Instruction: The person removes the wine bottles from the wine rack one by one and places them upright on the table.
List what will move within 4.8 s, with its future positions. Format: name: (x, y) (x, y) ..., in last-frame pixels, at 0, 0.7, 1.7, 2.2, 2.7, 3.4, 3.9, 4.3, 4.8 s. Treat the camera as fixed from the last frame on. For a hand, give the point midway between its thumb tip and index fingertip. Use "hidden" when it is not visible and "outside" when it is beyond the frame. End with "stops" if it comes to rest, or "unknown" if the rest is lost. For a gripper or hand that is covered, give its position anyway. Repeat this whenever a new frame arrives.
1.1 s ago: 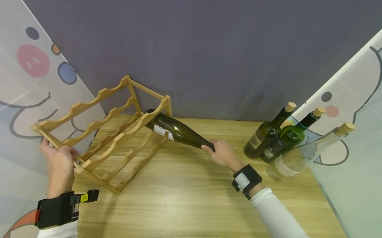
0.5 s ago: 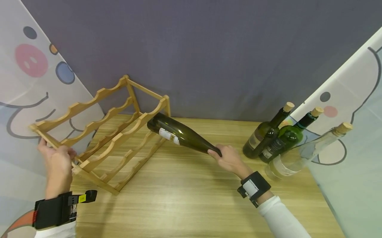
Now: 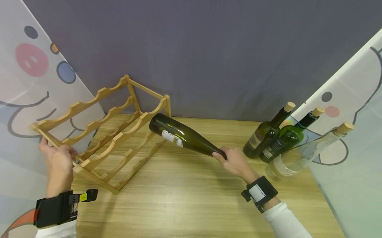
dark green tapered wine bottle with white and gold label: (186, 136) (187, 143) (187, 129) (196, 118) (213, 114) (217, 124) (215, 130) stops
right hand: (217, 159) (223, 163) (228, 154) (233, 146) (240, 144) (238, 148) (234, 153) stops

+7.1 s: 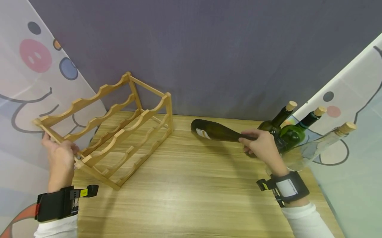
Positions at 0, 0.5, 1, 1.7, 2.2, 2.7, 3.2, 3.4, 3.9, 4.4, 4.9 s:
dark green tapered wine bottle with white and gold label: (219, 132) (221, 129) (221, 130) (216, 133) (215, 136) (209, 138) (212, 137) (213, 138) (213, 141) (214, 147) (214, 149)
right hand: (241, 137) (249, 127) (262, 128) (242, 127) (223, 141) (212, 149) (217, 135) (218, 132) (216, 128) stops

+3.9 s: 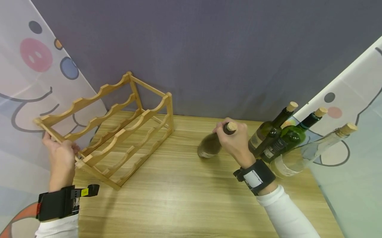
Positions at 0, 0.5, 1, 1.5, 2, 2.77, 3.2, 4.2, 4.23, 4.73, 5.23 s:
dark green tapered wine bottle with white and gold label: (214, 141) (215, 148) (214, 150) (215, 149) (220, 149) (229, 148) (238, 147) (264, 150) (264, 150) (271, 151) (276, 150)
right hand: (217, 128) (217, 123) (216, 125) (216, 126) (223, 125) (234, 124) (245, 123) (279, 123) (280, 123) (291, 124) (296, 124)

